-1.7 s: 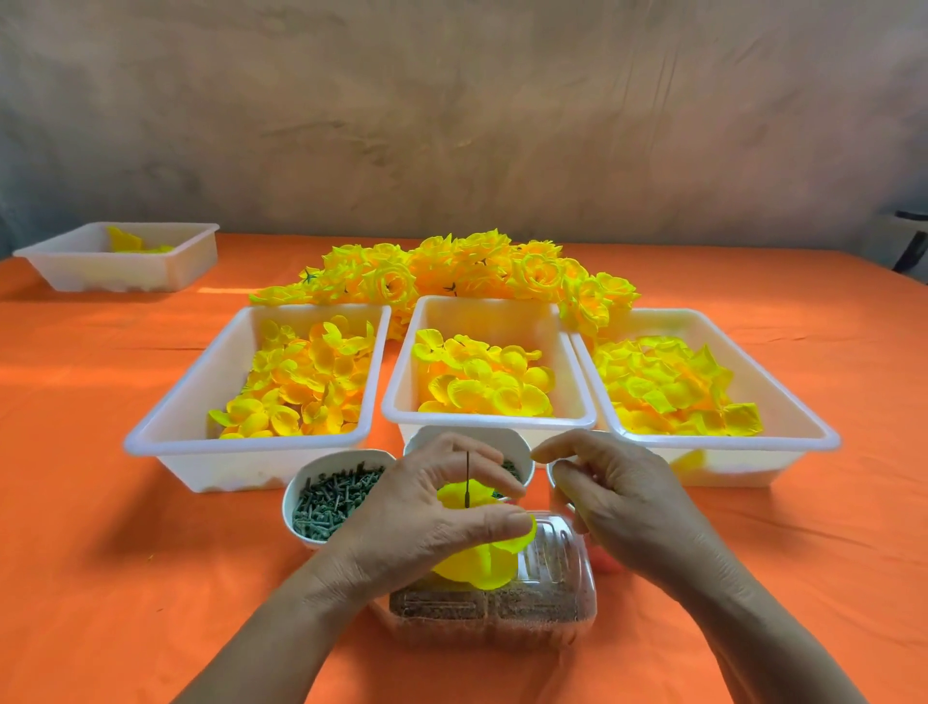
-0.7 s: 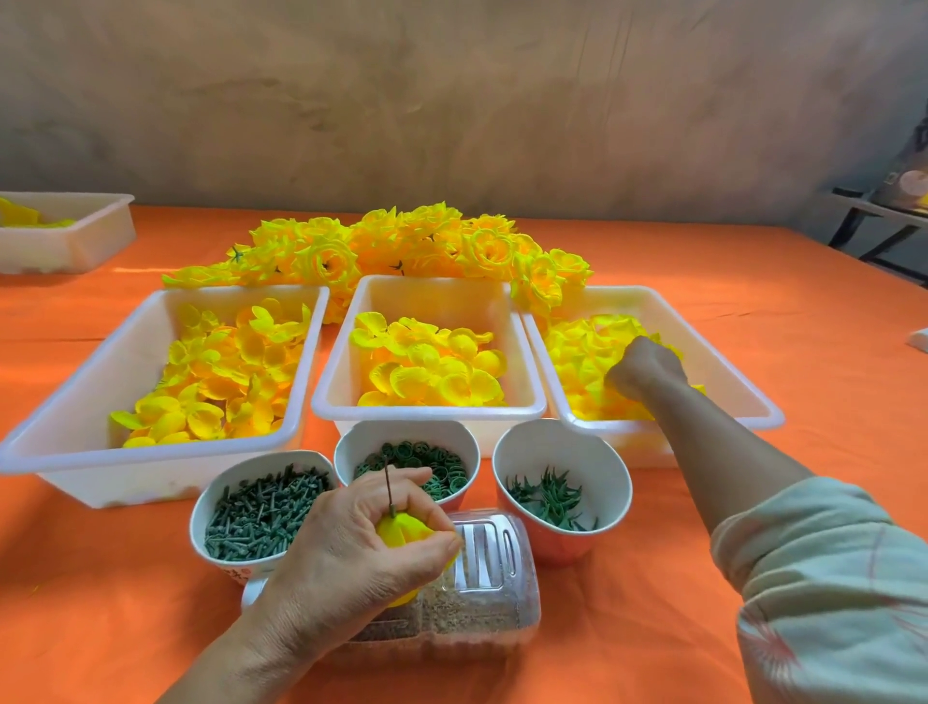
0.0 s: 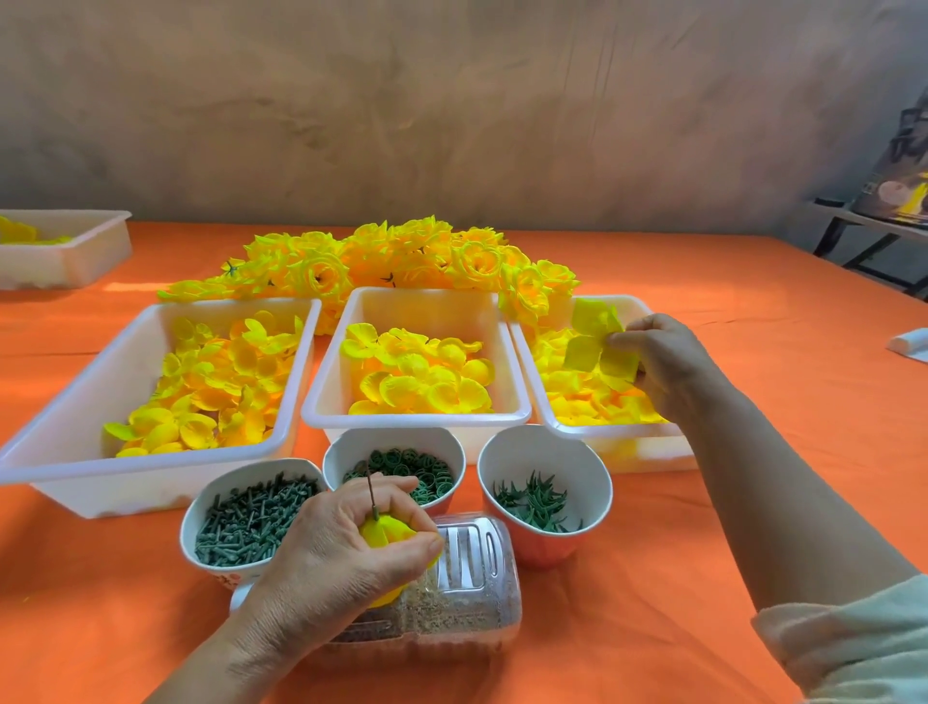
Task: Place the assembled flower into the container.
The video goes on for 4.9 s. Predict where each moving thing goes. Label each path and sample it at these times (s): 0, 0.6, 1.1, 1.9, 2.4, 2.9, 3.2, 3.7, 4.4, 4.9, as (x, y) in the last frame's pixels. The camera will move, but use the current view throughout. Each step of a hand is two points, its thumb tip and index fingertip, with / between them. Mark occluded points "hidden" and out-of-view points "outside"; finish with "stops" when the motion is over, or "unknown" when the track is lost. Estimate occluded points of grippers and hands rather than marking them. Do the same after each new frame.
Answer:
yellow four-lobed fabric petal layer: (599, 340) (459, 411) (399, 436) (365, 469) (364, 473) (373, 477) (376, 492) (377, 515) (377, 514) (380, 532)
left hand: (442, 554)/(436, 536) (440, 551)/(438, 530) (434, 546)/(433, 538) (433, 549)/(435, 506) (291, 418)/(326, 431) (356, 462)/(353, 420) (360, 480)/(355, 439) (371, 509)/(358, 460) (368, 491)/(345, 428) (376, 500)/(350, 452)
right hand: (605, 346)/(621, 329) (459, 405)/(456, 363) (386, 439)/(400, 379) (350, 456)/(357, 409) (350, 456)/(363, 410) (370, 450)/(369, 413) (379, 458)/(388, 416) (382, 477)/(396, 427) (393, 486)/(394, 440) (389, 508)/(389, 469)

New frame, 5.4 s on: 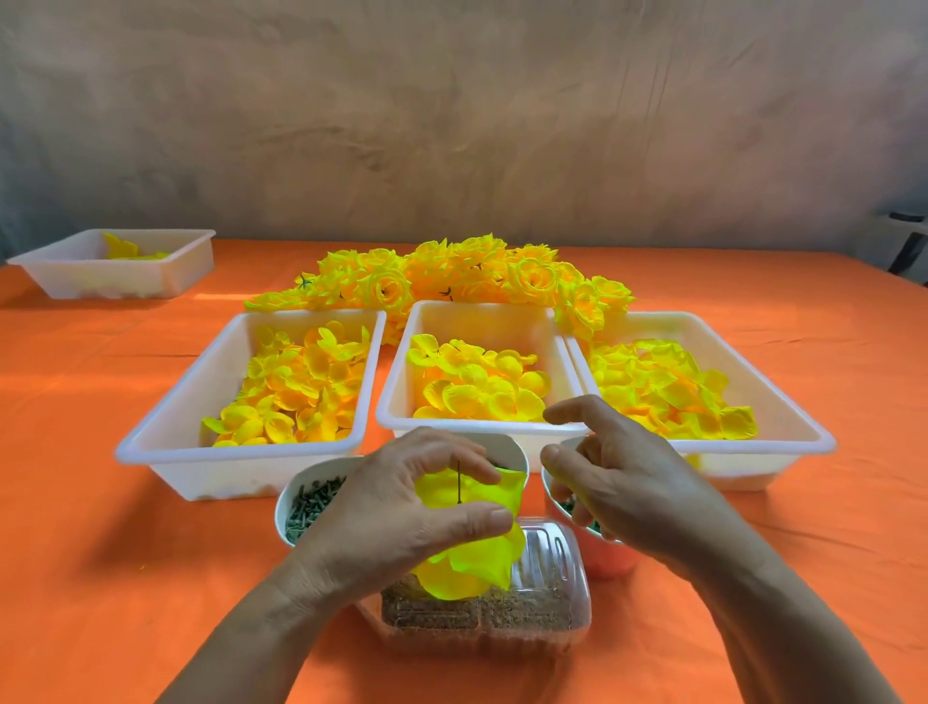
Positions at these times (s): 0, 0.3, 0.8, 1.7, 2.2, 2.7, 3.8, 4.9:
yellow four-lobed fabric petal layer: (467, 523) (468, 545) stops
yellow four-lobed fabric petal layer: hidden hidden hidden hidden (652, 346) (540, 417) (456, 457) (457, 462)
left hand: (515, 521)/(503, 477) (530, 558)/(518, 522) (517, 557)/(518, 531) (522, 545)/(515, 523) (526, 545)/(516, 519) (523, 548)/(516, 527) (515, 540)/(509, 520) (510, 536)/(506, 513)
right hand: (538, 446)/(532, 417) (562, 436)/(553, 425) (687, 344)/(674, 336) (695, 385)/(689, 386) (656, 333)/(654, 323) (552, 400)/(535, 388) (460, 444)/(438, 429) (470, 483)/(445, 438)

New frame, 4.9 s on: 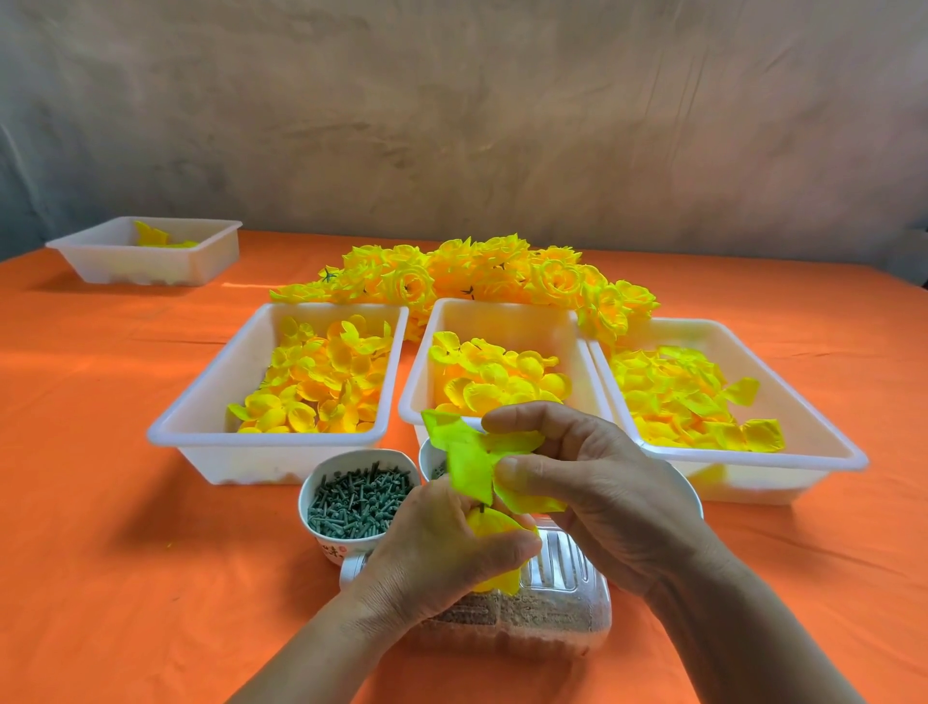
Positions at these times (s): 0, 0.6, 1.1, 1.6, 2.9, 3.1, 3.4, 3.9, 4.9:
yellow four-lobed fabric petal layer: (487, 459) (474, 460) (481, 472) (478, 475) (483, 499) (485, 500) (479, 512) (479, 521) (492, 541)
right hand: (500, 481)/(476, 434) (487, 467)/(465, 434) (484, 470)/(469, 436) (484, 470)/(466, 444) (495, 510)/(473, 489) (495, 509)/(474, 486) (488, 502)/(470, 483) (488, 505)/(470, 484) (537, 460)/(525, 429)

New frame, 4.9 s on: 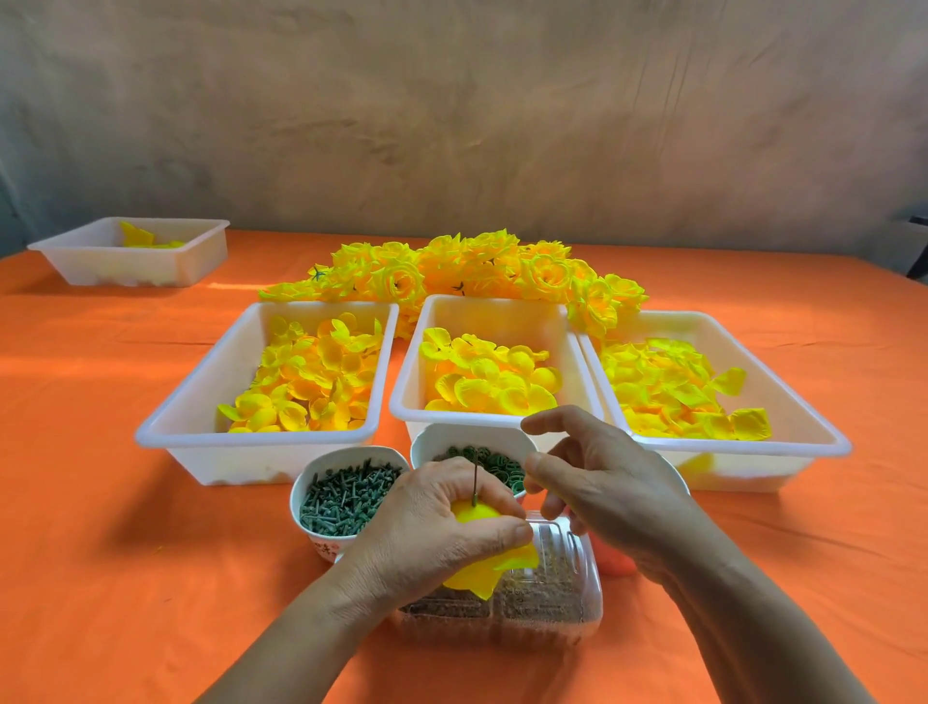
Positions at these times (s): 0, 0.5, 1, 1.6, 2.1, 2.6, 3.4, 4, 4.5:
yellow four-lobed fabric petal layer: hidden hidden hidden hidden (636, 365) (639, 343) (529, 402) (499, 394) (511, 378)
left hand: (536, 532)/(525, 517) (526, 539)/(525, 513) (534, 547)/(523, 512) (529, 537)/(519, 506) (530, 537)/(521, 504) (533, 535)/(524, 499) (541, 538)/(530, 471) (496, 362)/(500, 367) (508, 339)/(501, 354)
right hand: (527, 453)/(514, 423) (537, 430)/(529, 405) (658, 364)/(649, 342) (653, 369)/(644, 365) (648, 346)/(654, 349) (667, 324)/(665, 329) (530, 355)/(522, 368) (509, 365)/(497, 371) (531, 356)/(520, 361)

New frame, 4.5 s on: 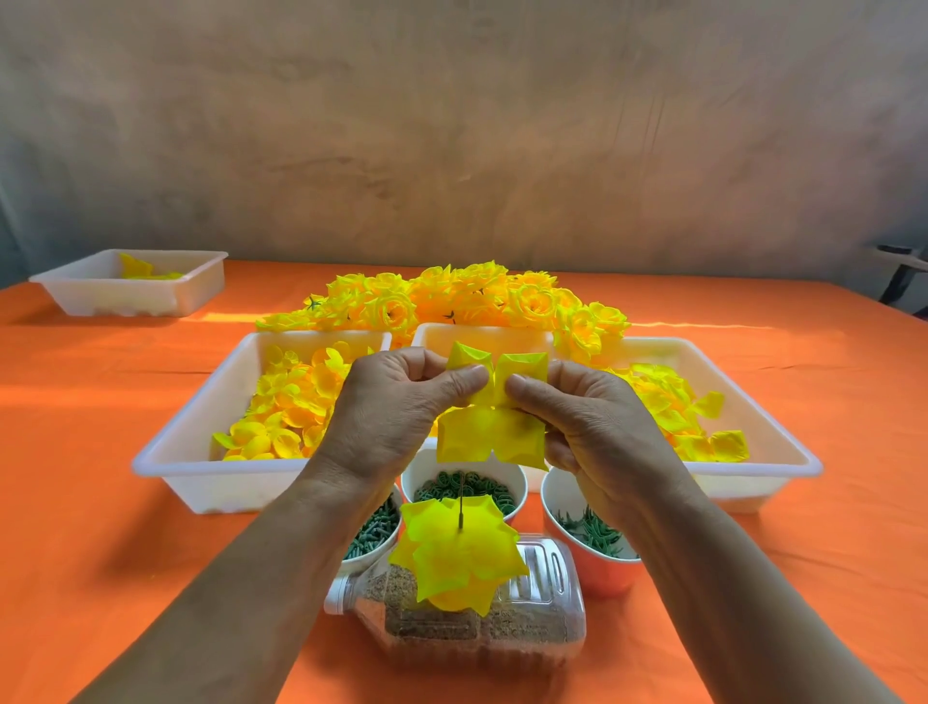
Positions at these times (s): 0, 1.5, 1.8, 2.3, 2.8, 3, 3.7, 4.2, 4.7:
yellow four-lobed fabric petal layer: (493, 405) (498, 387) (504, 382) (504, 377) (476, 409) (465, 413) (462, 463) (466, 468) (463, 473)
left hand: (489, 369)/(483, 383) (475, 349)/(462, 377) (506, 397)/(474, 372) (467, 404)/(460, 365) (437, 429)/(434, 360) (437, 378)/(446, 377) (464, 490)/(448, 434) (474, 479)/(456, 450) (466, 478)/(446, 435)
right hand: (511, 385)/(502, 388) (528, 351)/(534, 379) (536, 349)/(535, 373) (542, 354)/(539, 375) (490, 406)/(507, 389) (480, 411)/(491, 392) (473, 459)/(469, 440) (465, 461)/(474, 444) (467, 467)/(474, 438)

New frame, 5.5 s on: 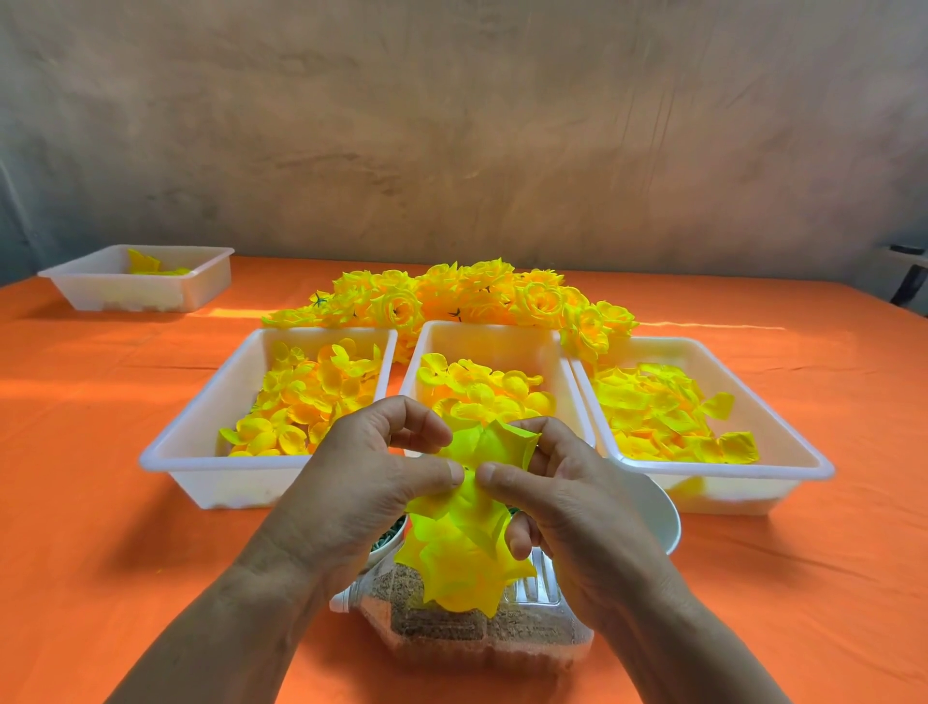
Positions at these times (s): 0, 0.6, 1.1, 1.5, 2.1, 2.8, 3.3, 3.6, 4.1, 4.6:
yellow four-lobed fabric petal layer: (470, 476) (470, 475) (473, 476) (472, 479) (474, 480) (472, 488) (471, 493) stops
left hand: (464, 468)/(456, 438) (466, 476)/(466, 439) (465, 475)/(466, 450) (467, 474)/(471, 448) (466, 476)/(486, 446) (472, 481)/(485, 448) stops
right hand: (475, 472)/(486, 442) (474, 477)/(485, 444) (476, 478)/(484, 442) (473, 482)/(482, 444) (476, 479)/(481, 442) (473, 480)/(491, 436) (470, 481)/(463, 447) (470, 481)/(472, 451) (472, 482)/(472, 446) (470, 487)/(468, 457)

